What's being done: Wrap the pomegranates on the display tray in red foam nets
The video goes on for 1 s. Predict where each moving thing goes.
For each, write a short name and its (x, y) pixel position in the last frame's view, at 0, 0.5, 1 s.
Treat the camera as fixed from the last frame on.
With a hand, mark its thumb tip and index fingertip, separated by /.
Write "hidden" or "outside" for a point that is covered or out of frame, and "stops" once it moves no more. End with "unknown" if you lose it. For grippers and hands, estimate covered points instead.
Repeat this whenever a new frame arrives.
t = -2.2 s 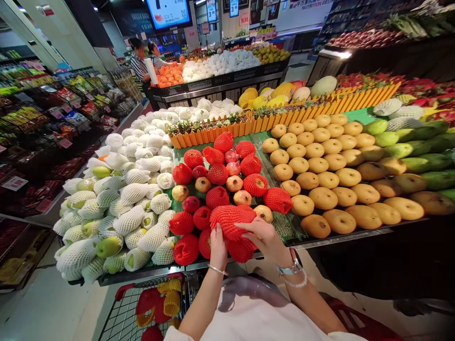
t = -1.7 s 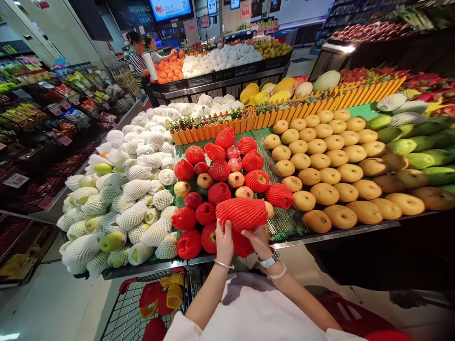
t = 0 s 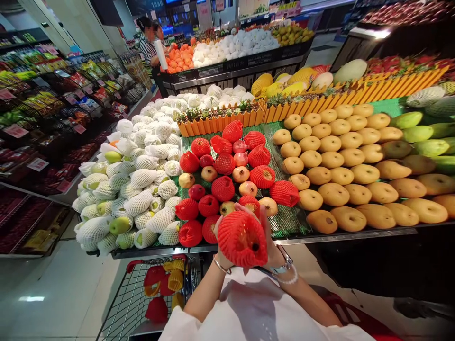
red foam net: hidden (251, 215) (237, 219)
pomegranate: hidden (251, 215) (237, 219)

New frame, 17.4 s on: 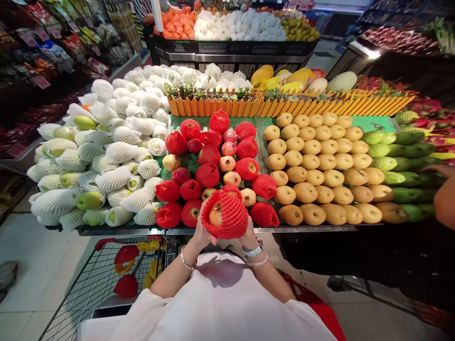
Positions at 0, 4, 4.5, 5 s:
red foam net: (227, 213) (188, 162) stops
yellow-pink pomegranate: (221, 214) (188, 162) stops
right hand: (230, 218)/(228, 213) (186, 193)/(183, 175) (192, 198)/(190, 190) (193, 199)/(188, 190)

